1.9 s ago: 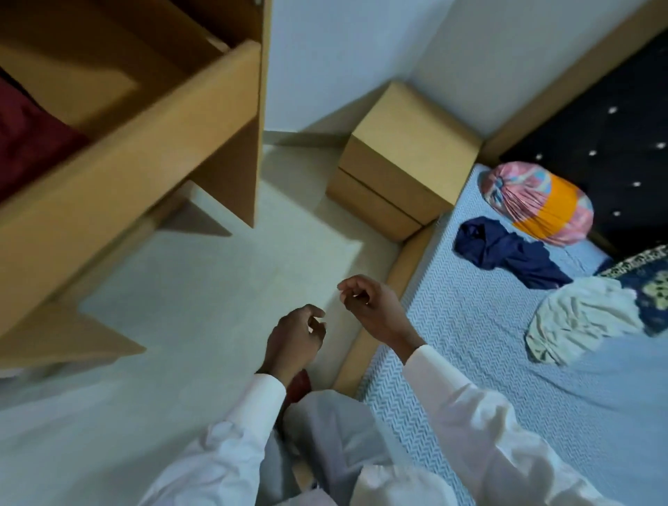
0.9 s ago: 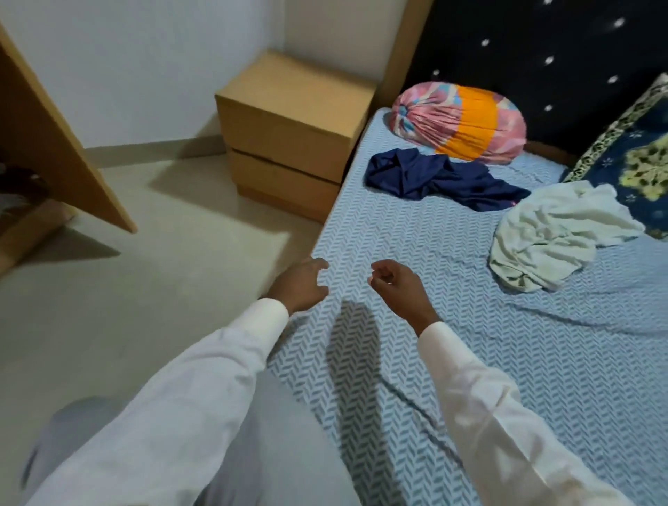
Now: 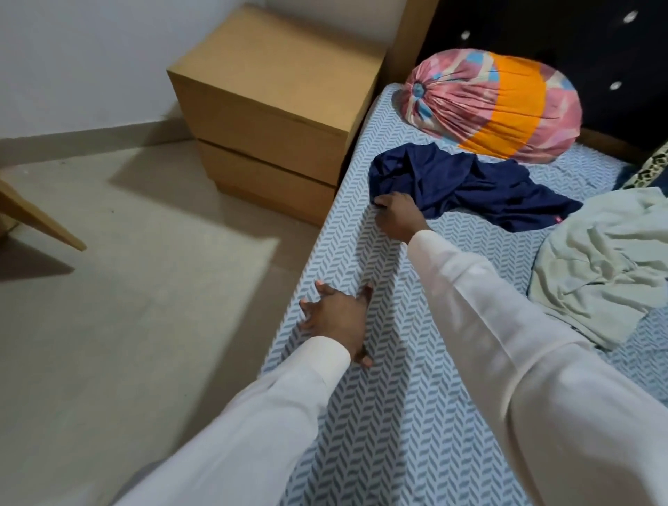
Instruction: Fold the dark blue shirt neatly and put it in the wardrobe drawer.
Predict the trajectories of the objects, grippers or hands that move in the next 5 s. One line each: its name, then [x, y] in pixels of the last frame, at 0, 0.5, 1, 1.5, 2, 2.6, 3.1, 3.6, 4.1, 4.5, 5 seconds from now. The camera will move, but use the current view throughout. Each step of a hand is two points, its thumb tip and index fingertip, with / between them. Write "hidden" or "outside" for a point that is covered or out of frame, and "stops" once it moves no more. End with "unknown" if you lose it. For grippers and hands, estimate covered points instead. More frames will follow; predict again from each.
dark blue shirt: [470, 186] [435, 265] [410, 377] [396, 380] [408, 388] [427, 377] [486, 412] [505, 428] [515, 454] [532, 468] [478, 441]
left hand: [371, 322]/[335, 278] [334, 352]/[329, 317] [342, 494]/[339, 444] [278, 445]/[297, 430] [271, 499]/[282, 453] [275, 477]/[268, 481] outside outside outside outside/[414, 480] outside/[297, 491]
right hand: [382, 213]/[376, 201] [392, 391]/[388, 394] outside [504, 493]/[483, 470] outside outside outside [418, 472]/[453, 463] outside outside outside/[376, 463]

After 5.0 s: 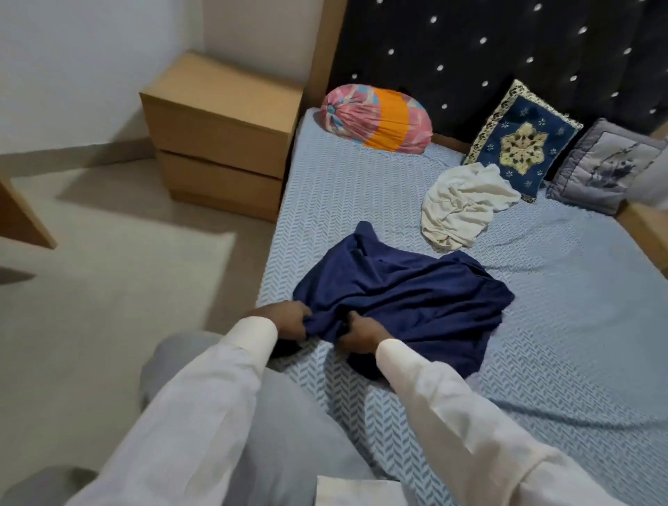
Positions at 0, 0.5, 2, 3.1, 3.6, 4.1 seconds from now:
dark blue shirt: [407, 300] [388, 284] [439, 290] [425, 303] [413, 363] [409, 355]
left hand: [302, 336]/[306, 326] [279, 303]/[293, 299] [374, 223]/[386, 222] [297, 346]/[308, 340] [287, 415]/[287, 384] [377, 433]/[391, 386]
right hand: [338, 342]/[350, 319] [346, 346]/[353, 326] [521, 285]/[507, 281] [538, 372]/[536, 364] [529, 483]/[523, 466] [524, 428]/[531, 437]

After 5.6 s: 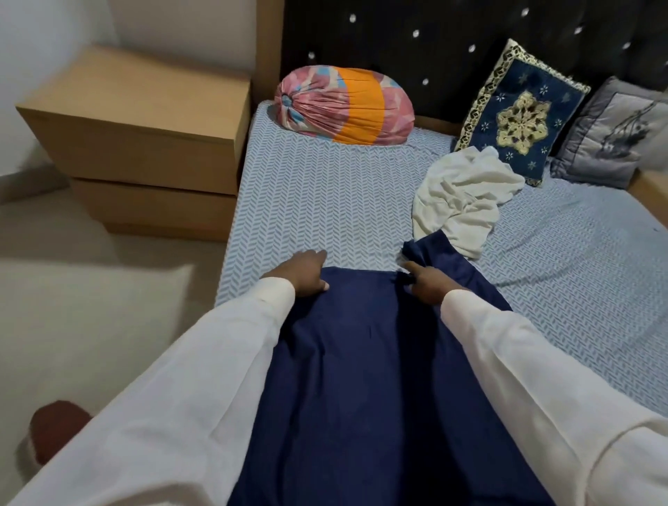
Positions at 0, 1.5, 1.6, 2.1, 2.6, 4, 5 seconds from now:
dark blue shirt: [381, 381] [371, 383] [372, 387] [409, 446] [424, 467] [411, 429] [392, 409]
left hand: [325, 286]/[323, 255] [252, 255]/[233, 247] [255, 269]/[230, 256] outside outside outside/[382, 439] [405, 390]/[385, 351]
right hand: [408, 287]/[402, 266] [407, 271]/[413, 262] [409, 277]/[413, 261] outside outside outside [584, 401]/[575, 397]

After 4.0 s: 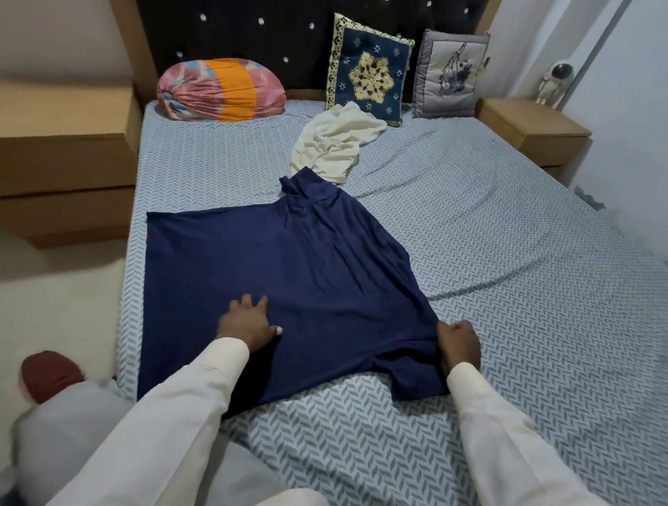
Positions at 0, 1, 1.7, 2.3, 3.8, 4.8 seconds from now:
left hand: [281, 326]/[264, 293] [280, 266]/[267, 249] [275, 262]/[256, 211] [274, 262]/[253, 209] [223, 428]/[226, 392] [192, 389]/[199, 373]
right hand: [442, 325]/[446, 332] [416, 251]/[416, 253] [352, 202]/[369, 201] [344, 189]/[350, 189] [425, 354]/[428, 352] [365, 367]/[358, 354]

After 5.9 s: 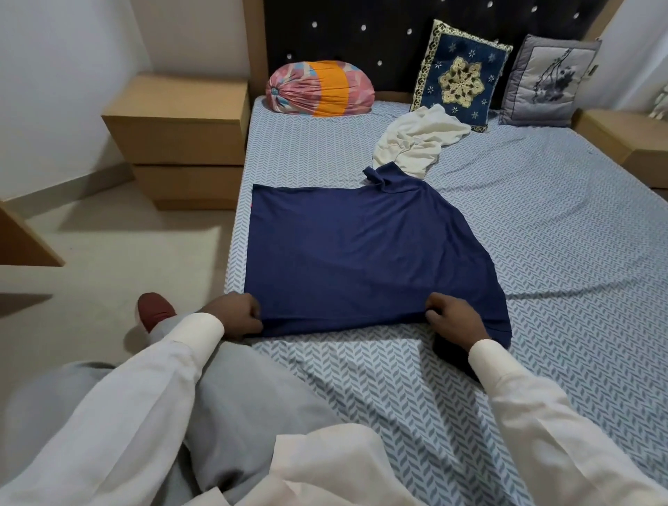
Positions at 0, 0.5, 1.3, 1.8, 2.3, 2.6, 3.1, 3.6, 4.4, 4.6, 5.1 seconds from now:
dark blue shirt: [365, 259] [363, 234] [357, 226] [347, 230] [345, 236] [346, 236] [346, 234] [346, 236] [347, 234] [347, 237] [354, 238]
left hand: [256, 325]/[250, 325] [252, 250]/[251, 255] [314, 249]/[304, 233] [369, 302]/[362, 266] [372, 303]/[366, 264] [372, 302]/[366, 263] [371, 302]/[366, 262] [371, 302]/[366, 263] [371, 302]/[365, 262] [372, 302]/[366, 263] [304, 238]/[299, 228]
right hand: [431, 314]/[431, 314] [407, 249]/[406, 253] [386, 264]/[402, 249] [437, 204]/[433, 196] [471, 274]/[477, 275] [459, 254]/[466, 260] [465, 262]/[459, 258] [461, 248]/[464, 246] [418, 243]/[418, 236] [455, 258]/[463, 253] [407, 217]/[415, 215]

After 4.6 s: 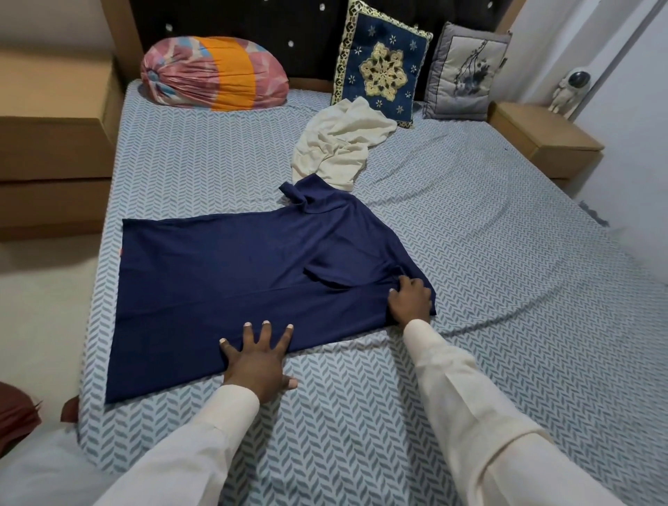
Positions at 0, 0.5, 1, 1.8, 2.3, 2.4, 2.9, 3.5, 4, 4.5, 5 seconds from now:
dark blue shirt: [263, 285] [273, 282] [256, 297] [280, 294] [278, 295] [278, 297] [270, 299] [268, 300] [270, 303] [270, 306] [262, 305]
left hand: [301, 376]/[290, 321] [203, 294]/[196, 279] [149, 226]/[152, 215] [107, 315]/[121, 311] [233, 308]/[227, 271] [264, 313]/[243, 278] [261, 319]/[240, 283] [223, 301]/[193, 269] [186, 307]/[183, 301] [198, 283]/[177, 259] [196, 284]/[175, 260]
right hand: [393, 293]/[401, 284] [336, 248]/[345, 243] [307, 212]/[305, 206] [334, 281]/[332, 273] [305, 272]/[316, 258] [306, 270]/[311, 244] [405, 290]/[420, 284] [372, 238]/[383, 240] [383, 266]/[396, 252] [348, 252]/[358, 245] [356, 242]/[372, 230]

